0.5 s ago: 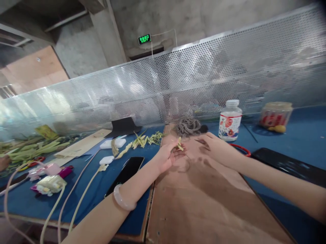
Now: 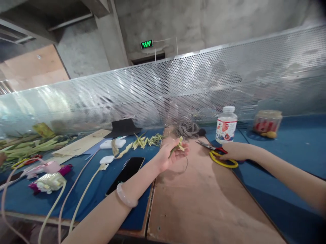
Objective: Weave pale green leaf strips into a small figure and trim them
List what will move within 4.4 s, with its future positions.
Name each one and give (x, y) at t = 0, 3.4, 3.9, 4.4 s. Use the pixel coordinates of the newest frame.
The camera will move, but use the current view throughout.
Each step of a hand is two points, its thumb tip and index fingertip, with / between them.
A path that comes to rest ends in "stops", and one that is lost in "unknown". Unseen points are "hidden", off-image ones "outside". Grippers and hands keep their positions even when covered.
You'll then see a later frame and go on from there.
small woven pale green leaf figure: (180, 144) (174, 146) (174, 147) (176, 147)
left hand: (178, 140)/(184, 144) (171, 142)/(177, 147) (173, 143)/(178, 148) (175, 144)/(179, 149)

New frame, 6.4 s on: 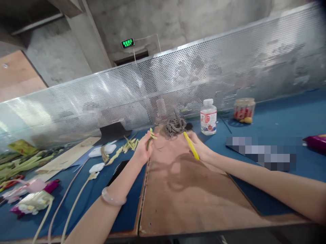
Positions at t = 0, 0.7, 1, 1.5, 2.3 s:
small woven pale green leaf figure: (151, 136) (164, 149) (166, 158) (170, 160) (171, 154)
left hand: (150, 132)/(153, 135) (162, 145)/(166, 150) (168, 152)/(171, 155) (172, 159)/(174, 160) (172, 152)/(175, 152)
right hand: (184, 138)/(186, 140) (175, 151)/(170, 143) (172, 158)/(169, 155) (176, 162)/(176, 165) (179, 156)/(178, 158)

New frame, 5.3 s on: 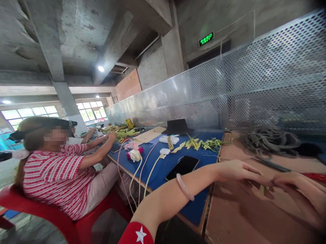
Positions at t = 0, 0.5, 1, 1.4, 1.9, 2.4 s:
small woven pale green leaf figure: (263, 188) (262, 186) (267, 178) (270, 176) (268, 171) (267, 175)
left hand: (271, 186)/(271, 188) (270, 187)/(273, 188) (282, 188)/(280, 188) (284, 186)/(277, 185) (286, 183)/(280, 169) (283, 184)/(290, 180)

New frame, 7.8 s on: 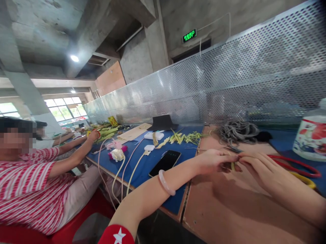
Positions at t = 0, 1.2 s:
small woven pale green leaf figure: (233, 165) (237, 155)
left hand: (240, 159)/(243, 166) (248, 162)/(242, 158)
right hand: (253, 169)/(239, 164) (247, 158)/(243, 159)

